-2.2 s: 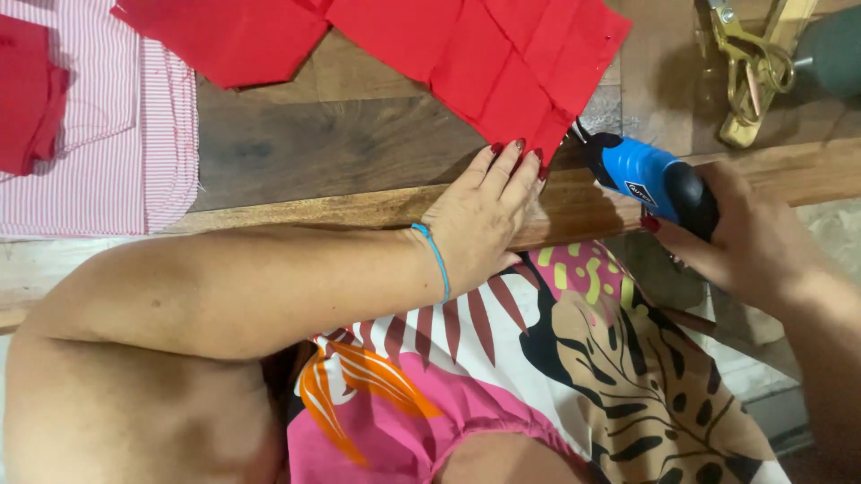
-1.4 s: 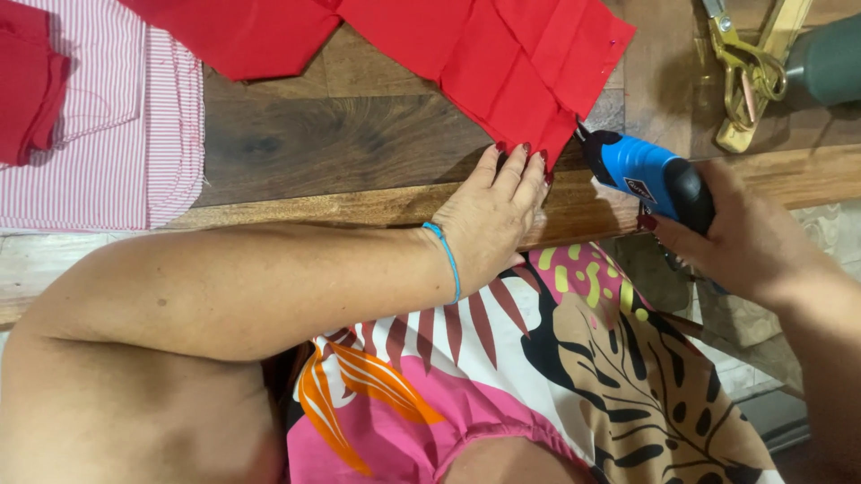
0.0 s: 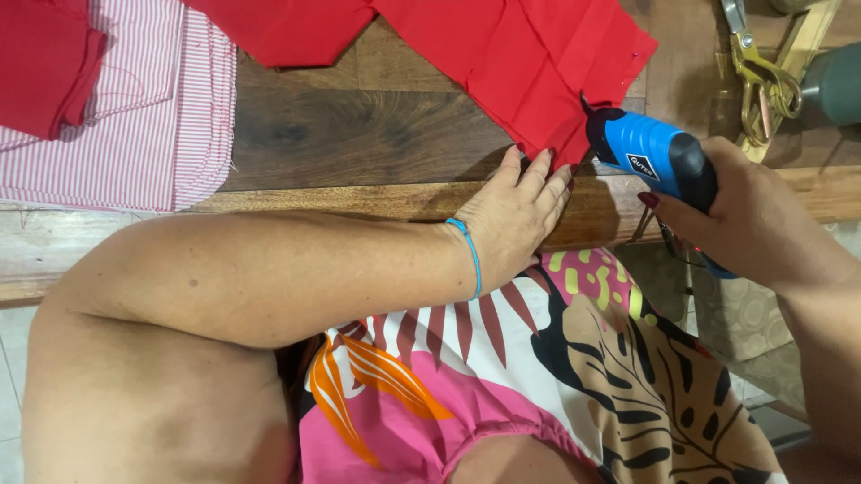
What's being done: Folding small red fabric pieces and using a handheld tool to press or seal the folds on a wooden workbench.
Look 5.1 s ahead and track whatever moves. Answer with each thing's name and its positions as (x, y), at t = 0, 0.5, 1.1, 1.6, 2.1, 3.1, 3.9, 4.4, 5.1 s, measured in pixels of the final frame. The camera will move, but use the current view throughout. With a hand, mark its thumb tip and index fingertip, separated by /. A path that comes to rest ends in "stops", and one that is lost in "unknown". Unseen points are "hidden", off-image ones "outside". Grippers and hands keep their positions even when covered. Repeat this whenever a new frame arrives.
blue and black hot knife tool: (654, 156) (645, 139) (625, 107) (615, 75) (599, 49) (593, 30) outside outside (805, 2)
large red fabric remnant: (410, 19) (410, 19) (410, 19) (410, 19) (410, 19) (410, 19) outside outside outside
single tapered red fabric piece: (576, 81) (570, 81) (555, 78) (547, 78) (542, 77) (539, 73) (585, 45) (585, 45) (555, 86)
layered red fabric cutout: hidden hidden hidden hidden hidden hidden (585, 45) (585, 45) (555, 86)
left hand: (543, 260)/(571, 192) (545, 254)/(570, 192) (542, 246)/(572, 193) (544, 245)/(573, 188) (547, 246)/(576, 186) (546, 247)/(574, 189) outside (590, 11)/outside (526, 74)/(552, 36)
right hand: (653, 204)/(678, 181) (644, 186)/(667, 164) (631, 156)/(658, 126) (621, 124)/(648, 97) (609, 102)/(635, 60) (606, 83)/(618, 63) (695, 25)/outside (671, 33)/outside (596, 48)/(599, 42)

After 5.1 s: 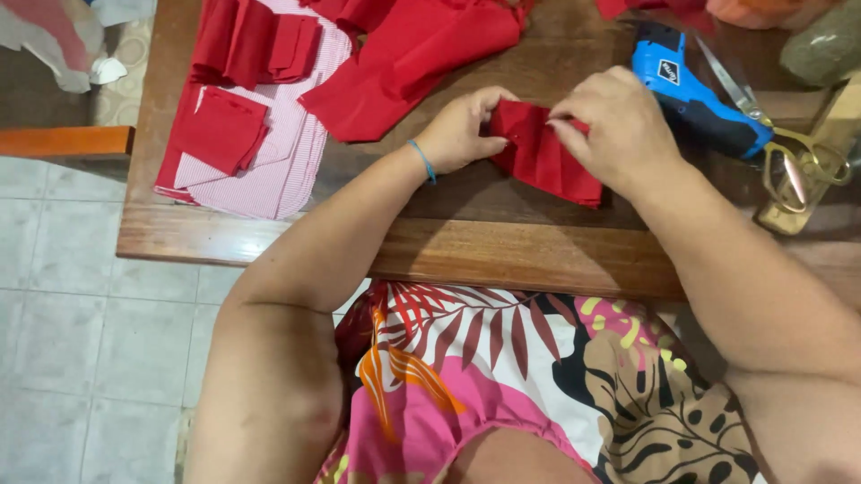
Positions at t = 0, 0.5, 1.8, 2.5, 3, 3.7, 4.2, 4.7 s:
single tapered red fabric piece: (545, 153) (544, 155) (546, 137) (530, 100) (509, 89) (504, 90) (506, 96) (511, 97)
layered red fabric cutout: (545, 153) (544, 155) (546, 137) (530, 100) (509, 89) (504, 90) (506, 96) (511, 97)
left hand: (509, 144)/(522, 117) (512, 122)/(499, 97) (504, 124)/(518, 106) (520, 107)/(526, 88) (500, 82)/(503, 91) (507, 86)/(517, 75) (510, 85)/(510, 76) (513, 90)/(517, 79)
right hand: (551, 124)/(554, 120) (514, 121)/(520, 108) unknown

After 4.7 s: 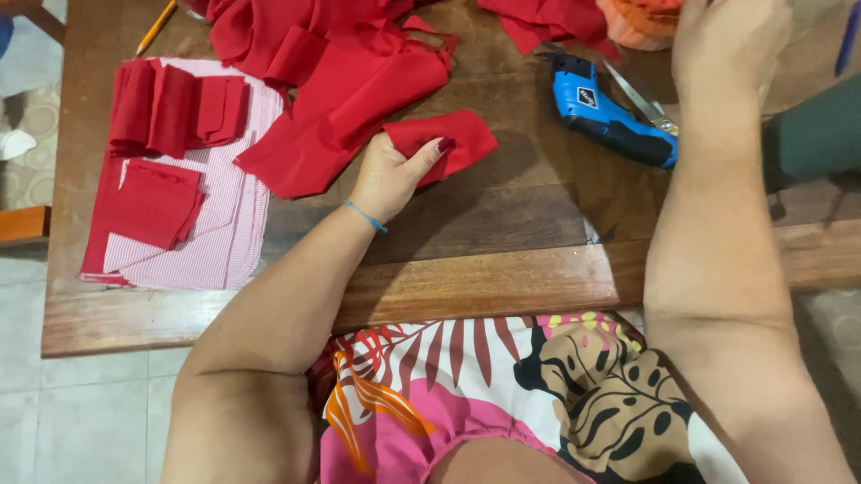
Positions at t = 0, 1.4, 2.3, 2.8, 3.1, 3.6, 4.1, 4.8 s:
single tapered red fabric piece: (447, 142) (456, 157) (462, 153) (460, 152) (464, 158) (466, 167) (467, 175) (454, 196)
layered red fabric cutout: (447, 142) (454, 158) (459, 154) (457, 154) (460, 159) (462, 169) (462, 177) (449, 197)
left hand: (447, 139)/(449, 129) (416, 134)/(408, 97) (412, 157)/(423, 148) (413, 160)/(421, 155) (416, 171)/(423, 163) (416, 188)/(421, 177) (420, 197)/(417, 198) (449, 163)/(466, 154)

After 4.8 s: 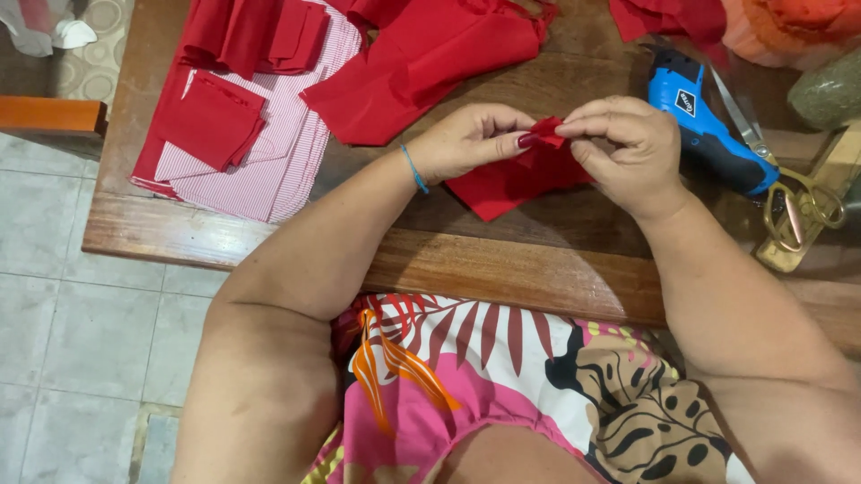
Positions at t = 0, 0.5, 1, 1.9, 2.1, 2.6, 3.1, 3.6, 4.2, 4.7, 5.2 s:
single tapered red fabric piece: (522, 175) (520, 189) (514, 194) (611, 243) (614, 271) (574, 236) stops
layered red fabric cutout: (522, 175) (519, 189) (512, 193) (517, 159) (517, 143) (515, 141) (523, 172) (524, 187) (309, 46) (235, 22) (254, 12)
left hand: (535, 138)/(552, 132) (539, 134)/(549, 144) (529, 140)/(533, 161) (517, 105)/(495, 131) (509, 89)/(496, 120) (506, 91)/(496, 121) (537, 151)/(547, 134) (526, 153)/(528, 148) (270, 24)/(261, 20) outside outside
right hand: (567, 136)/(560, 132) (555, 141)/(549, 146) (548, 140)/(538, 148) (611, 201)/(600, 203) (614, 225)/(599, 235) (610, 97)/(580, 98) (577, 138)/(583, 131) (569, 151)/(582, 129) (569, 138)/(569, 104) (568, 143)/(561, 116) (564, 150)/(552, 132)

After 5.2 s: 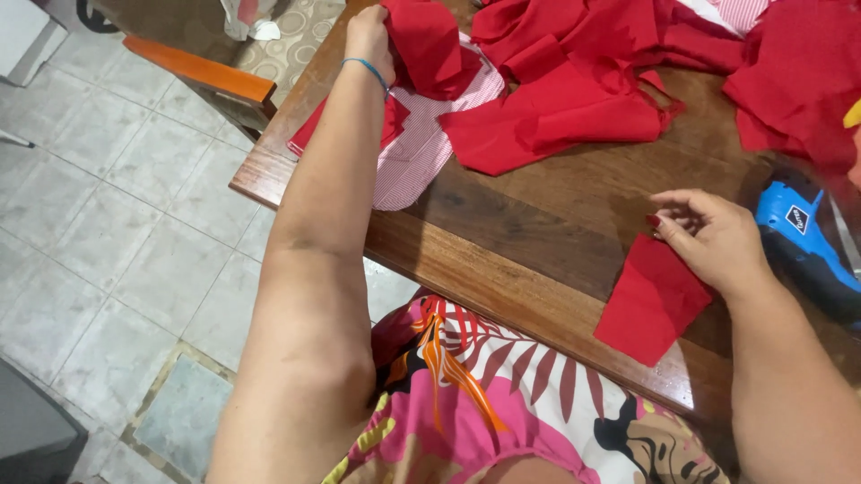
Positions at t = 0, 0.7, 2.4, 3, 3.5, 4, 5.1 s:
single tapered red fabric piece: (652, 298) (652, 298) (658, 293) (621, 265) (650, 194) (660, 176) (675, 168)
left hand: (393, 17)/(396, 6) (401, 27)/(394, 12) (488, 45)/(469, 26) (637, 239)/(668, 184) (622, 189)/(627, 179) (624, 169)/(628, 149) (626, 161)/(622, 140)
right hand: (662, 219)/(654, 200) (656, 220)/(651, 206) (663, 267)/(675, 250) (632, 236)/(640, 222) (676, 185)/(693, 181) (727, 167)/(731, 172) (742, 164)/(745, 175)

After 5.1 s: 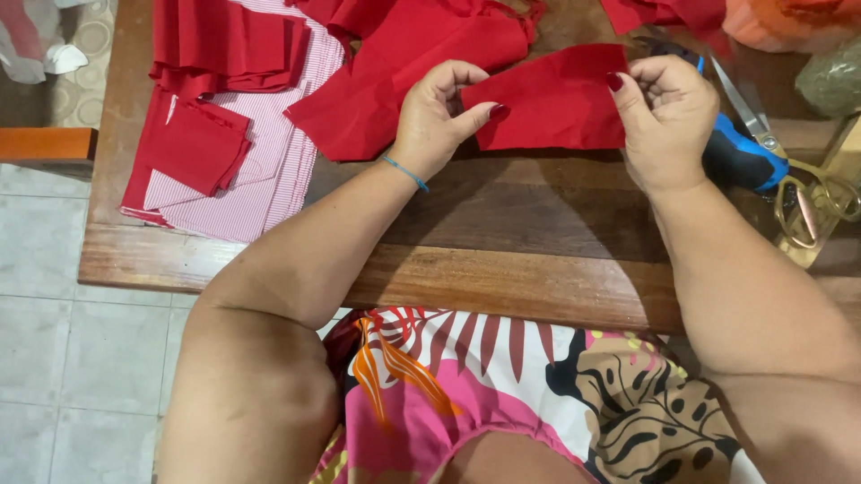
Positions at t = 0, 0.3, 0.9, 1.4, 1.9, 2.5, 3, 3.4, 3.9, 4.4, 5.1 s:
single tapered red fabric piece: (549, 101) (550, 100) (555, 97) (556, 96) (563, 94) (565, 98) (563, 103) (545, 139) (541, 195) (514, 230) (517, 225)
left hand: (499, 106)/(486, 84) (504, 111)/(490, 87) (503, 110)/(493, 113) (503, 109)/(473, 129) (501, 110)/(490, 108) (500, 121)/(487, 117) (507, 134)/(505, 124) (494, 175)/(476, 188) (530, 193)/(537, 189) (545, 231)/(561, 218) (530, 247)/(561, 203)
right hand: (617, 71)/(624, 83) (619, 68)/(626, 80) (625, 65)/(631, 76) (626, 63)/(636, 74) (633, 61)/(638, 66) (633, 61)/(634, 70) (640, 57)/(635, 67) (591, 91)/(591, 94) (563, 137)/(557, 128) (520, 156)/(511, 151) (541, 158)/(529, 133)

